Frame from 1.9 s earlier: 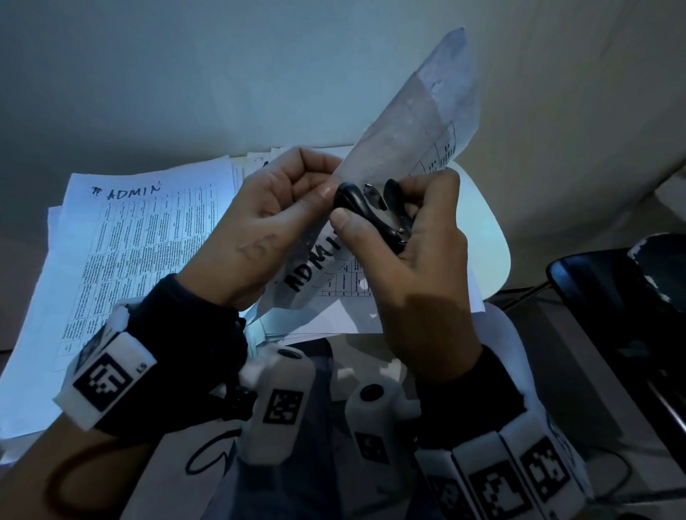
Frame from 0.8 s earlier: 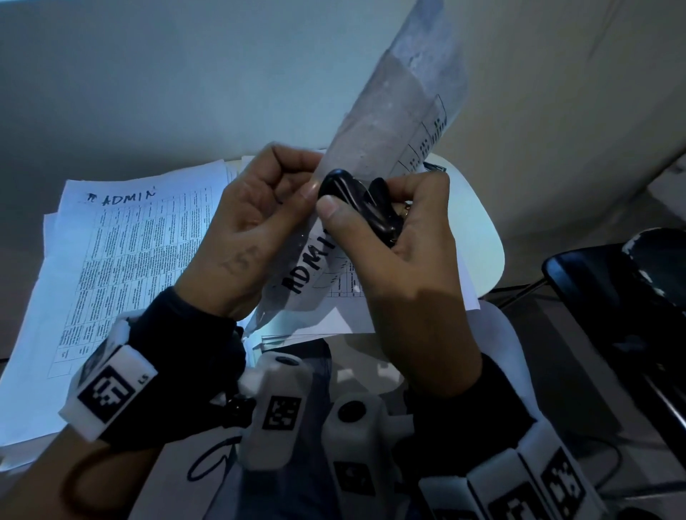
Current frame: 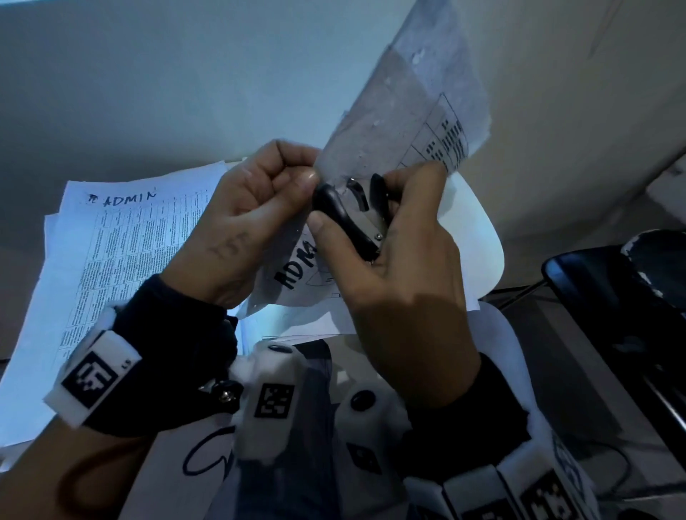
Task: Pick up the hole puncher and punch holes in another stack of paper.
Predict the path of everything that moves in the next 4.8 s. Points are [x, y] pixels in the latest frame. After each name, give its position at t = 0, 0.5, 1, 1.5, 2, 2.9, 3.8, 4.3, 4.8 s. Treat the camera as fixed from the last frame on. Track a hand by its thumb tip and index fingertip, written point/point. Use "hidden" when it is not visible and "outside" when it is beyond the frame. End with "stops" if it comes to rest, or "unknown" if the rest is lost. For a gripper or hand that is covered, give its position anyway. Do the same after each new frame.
black claw staple remover: [354, 218] [364, 215] [360, 218] [368, 217] [395, 226] [408, 261] hidden hidden hidden
paper set marked 'A ADMIN': [384, 150] [384, 155] [382, 155] [386, 161] [391, 169] [385, 183] [389, 162] [391, 168] [390, 171]
left hand: [318, 179]/[329, 166] [321, 182]/[333, 174] [319, 178]/[327, 172] [322, 189]/[336, 175] [342, 168]/[336, 168] [353, 186]/[342, 152] [375, 198]/[359, 143] [358, 197]/[372, 177] [364, 166]/[378, 173]
right hand: [307, 209]/[369, 196] [318, 211]/[372, 193] [314, 209]/[368, 198] [328, 210]/[379, 206] [360, 218]/[396, 221] [394, 253]/[419, 217] [365, 187]/[366, 200] [385, 178]/[377, 183] [395, 190]/[386, 195]

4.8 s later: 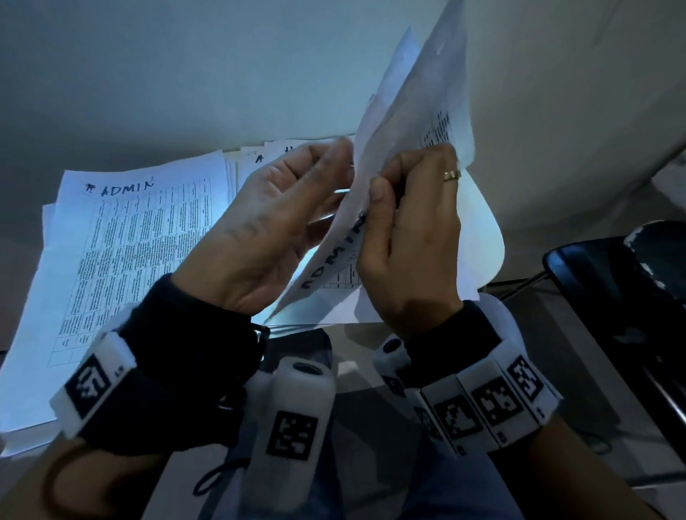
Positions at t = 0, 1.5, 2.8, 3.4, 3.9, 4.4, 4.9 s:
paper set marked 'A ADMIN': [386, 155] [367, 157] [377, 148] [379, 156] [355, 185] hidden hidden
left hand: [359, 150]/[373, 158] [380, 183]/[375, 183] [372, 156]/[379, 192] [374, 168]/[380, 193] [283, 189]/[299, 174] outside outside
right hand: [391, 176]/[383, 181] [371, 168]/[373, 186] [375, 162]/[378, 181] [353, 145]/[389, 181] [440, 79]/[451, 96] unknown

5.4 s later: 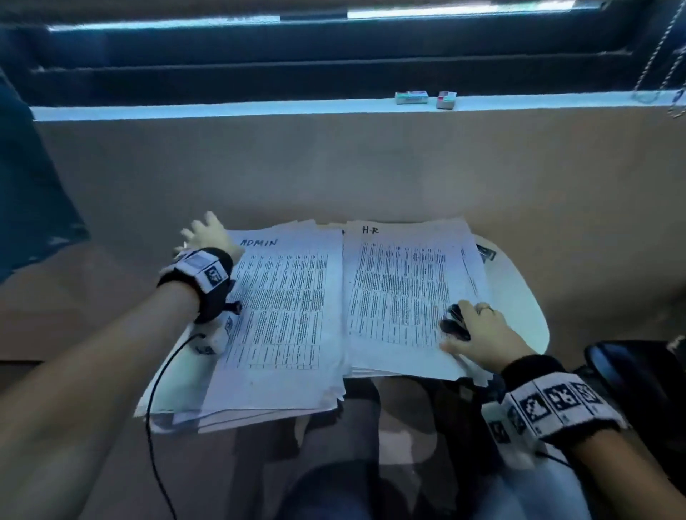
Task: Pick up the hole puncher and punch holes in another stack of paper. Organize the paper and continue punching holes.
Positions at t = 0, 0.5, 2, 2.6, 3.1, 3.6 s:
black claw staple remover: [456, 323] [448, 321] [600, 173] [642, 220] [622, 235] [554, 231]
paper set marked 'H.R': [402, 295] [421, 296] [492, 173] [537, 227] [558, 283] [472, 282]
left hand: [240, 250]/[207, 225] [375, 259]/[361, 247] [378, 161]/[327, 119] [403, 213]/[407, 214] [408, 284]/[418, 293] [456, 182]/[438, 196]
right hand: [440, 339]/[459, 315] [437, 316]/[454, 321] [542, 179]/[564, 158] [600, 214]/[582, 202] [554, 255]/[571, 215] [505, 236]/[517, 231]

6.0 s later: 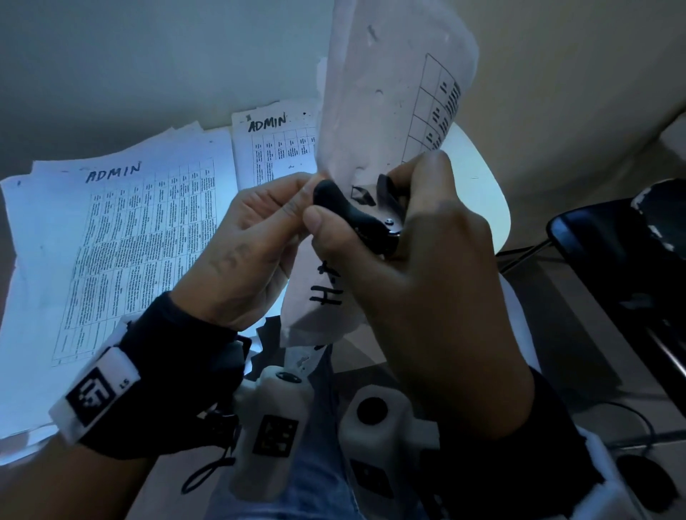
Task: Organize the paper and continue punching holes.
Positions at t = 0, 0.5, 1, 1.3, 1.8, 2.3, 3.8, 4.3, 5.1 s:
black claw staple remover: hidden hidden [373, 220] [374, 212] [388, 196] [445, 212] [318, 250] [327, 246] [331, 236]
paper set marked 'H.R': hidden hidden [382, 154] [384, 152] [387, 144] [380, 162] [368, 149] [375, 151] [363, 149]

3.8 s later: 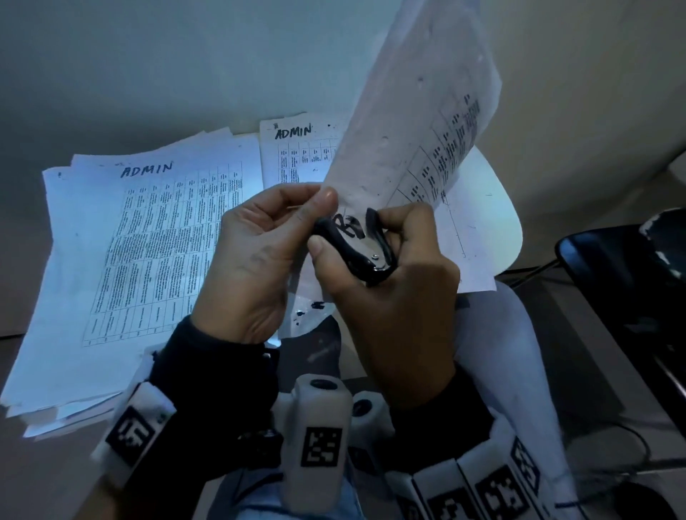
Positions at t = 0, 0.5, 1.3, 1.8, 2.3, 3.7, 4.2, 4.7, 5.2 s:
black claw staple remover: [358, 247] [369, 243] [376, 233] [376, 238] [383, 241] [467, 201] [438, 213] stops
paper set marked 'H.R': [402, 161] [409, 163] [400, 160] [404, 162] [405, 160] [397, 141] [350, 60] outside [110, 16]
left hand: [336, 204]/[336, 197] [336, 192]/[341, 205] [332, 195]/[353, 205] [331, 189]/[340, 202] [347, 195]/[350, 197] [346, 151]/[328, 127] [271, 49]/[270, 9] unknown
right hand: [308, 237]/[363, 221] [313, 225]/[370, 222] [320, 216]/[370, 224] [317, 225]/[374, 221] [338, 224]/[382, 228] [429, 194]/[460, 196] [424, 182]/[479, 122] outside outside

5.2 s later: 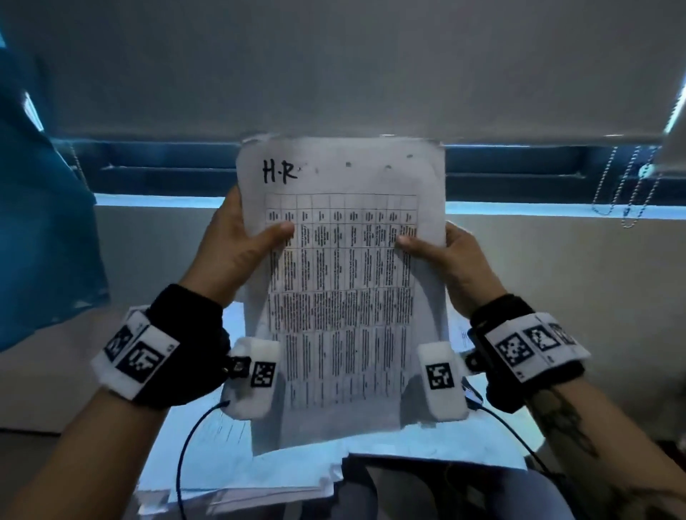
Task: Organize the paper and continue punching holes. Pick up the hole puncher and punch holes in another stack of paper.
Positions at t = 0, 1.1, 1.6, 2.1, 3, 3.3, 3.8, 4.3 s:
black claw staple remover: [472, 392] [451, 379] [457, 385] [471, 380] [555, 266] [559, 257] [618, 189] [576, 325]
paper set marked 'H.R': [343, 289] [272, 396] stops
paper set marked with bold 'ADMIN': [407, 434] [407, 434] [435, 367] [445, 350] [452, 294] [456, 287] [449, 219] [448, 331]
left hand: [294, 222]/[280, 187] [353, 324]/[336, 320] [373, 320]/[354, 313] [378, 296]/[375, 290] [375, 246]/[372, 231] [372, 234]/[379, 241] [371, 158]/[373, 138] [345, 321]/[357, 317]
right hand: [396, 240]/[397, 226] [436, 388]/[457, 372] [453, 366]/[450, 379] [465, 361]/[461, 376] [508, 276]/[534, 258] [508, 270]/[537, 251] [584, 195]/[581, 169] [536, 359]/[530, 317]

